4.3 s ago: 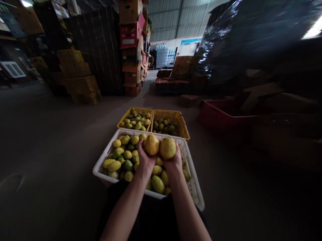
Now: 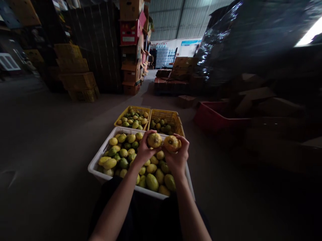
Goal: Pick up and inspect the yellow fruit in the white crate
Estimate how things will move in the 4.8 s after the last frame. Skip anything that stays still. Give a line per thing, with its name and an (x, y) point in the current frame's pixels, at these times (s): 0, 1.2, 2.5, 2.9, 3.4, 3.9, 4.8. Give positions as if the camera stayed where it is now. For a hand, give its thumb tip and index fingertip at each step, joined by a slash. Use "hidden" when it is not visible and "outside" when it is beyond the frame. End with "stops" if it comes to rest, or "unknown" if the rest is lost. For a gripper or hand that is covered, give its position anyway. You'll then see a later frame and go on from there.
ridged orange-yellow fruit: (171, 144) (170, 147) (160, 141) (165, 142) (165, 141) (166, 151) (167, 151)
pale yellow fruit: (154, 140) (149, 139) (142, 137) (144, 138) (145, 136) (145, 144) (147, 143)
left hand: (162, 149)/(154, 133) (145, 133)/(145, 132) (135, 132)/(142, 128) (135, 133)/(144, 130) (137, 133)/(145, 128) (143, 135)/(146, 135) (142, 136)/(147, 134)
right hand: (163, 145)/(176, 137) (172, 140)/(177, 139) (167, 138)/(161, 137) (169, 139)/(162, 136) (170, 141)/(166, 138) (168, 141)/(166, 142) (168, 142)/(166, 141)

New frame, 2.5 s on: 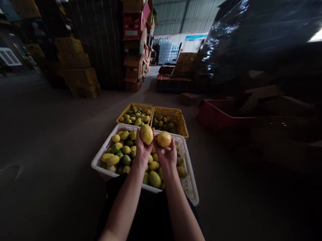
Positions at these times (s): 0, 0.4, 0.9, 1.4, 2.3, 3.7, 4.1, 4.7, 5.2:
ridged orange-yellow fruit: (164, 139) (169, 140) (169, 139) (171, 149) (172, 149) (165, 142) (168, 145) (179, 145) (195, 147)
pale yellow fruit: (146, 135) (148, 136) (149, 133) (149, 142) (151, 141) (148, 137) (146, 136) (147, 148) (140, 154)
left hand: (139, 129)/(146, 125) (139, 130)/(148, 127) (141, 130)/(149, 125) (147, 133)/(150, 133) (146, 134)/(152, 132) (143, 131)/(149, 130) (139, 131)/(148, 127) (142, 144)/(146, 143) (139, 148)/(141, 150)
right hand: (172, 136)/(166, 135) (173, 137)/(167, 134) (175, 139)/(171, 136) (173, 139)/(171, 140) (173, 140)/(171, 139) (171, 136)/(166, 134) (174, 135)/(168, 136) (184, 138)/(180, 136) (200, 142)/(194, 138)

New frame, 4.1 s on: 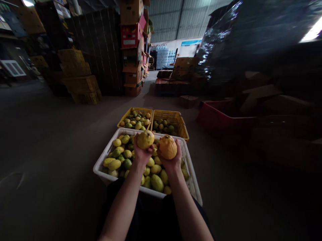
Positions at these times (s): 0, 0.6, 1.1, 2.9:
ridged orange-yellow fruit: (168, 147) (178, 147) (195, 148) (199, 152)
pale yellow fruit: (145, 139) (148, 151) (142, 158) hidden
left hand: (138, 134)/(147, 130) (142, 147)/(146, 146) (140, 151)/(142, 154) (142, 115)/(144, 114)
right hand: (173, 137)/(167, 139) (183, 140)/(179, 138) (199, 143)/(193, 140) (200, 148)/(195, 145)

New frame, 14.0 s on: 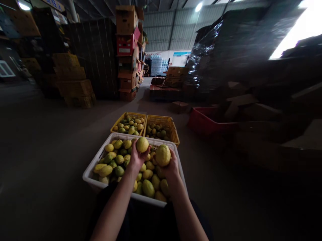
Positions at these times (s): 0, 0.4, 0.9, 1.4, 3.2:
large pale yellow fruit: (163, 155) (164, 156) (162, 157) (162, 154) (163, 146)

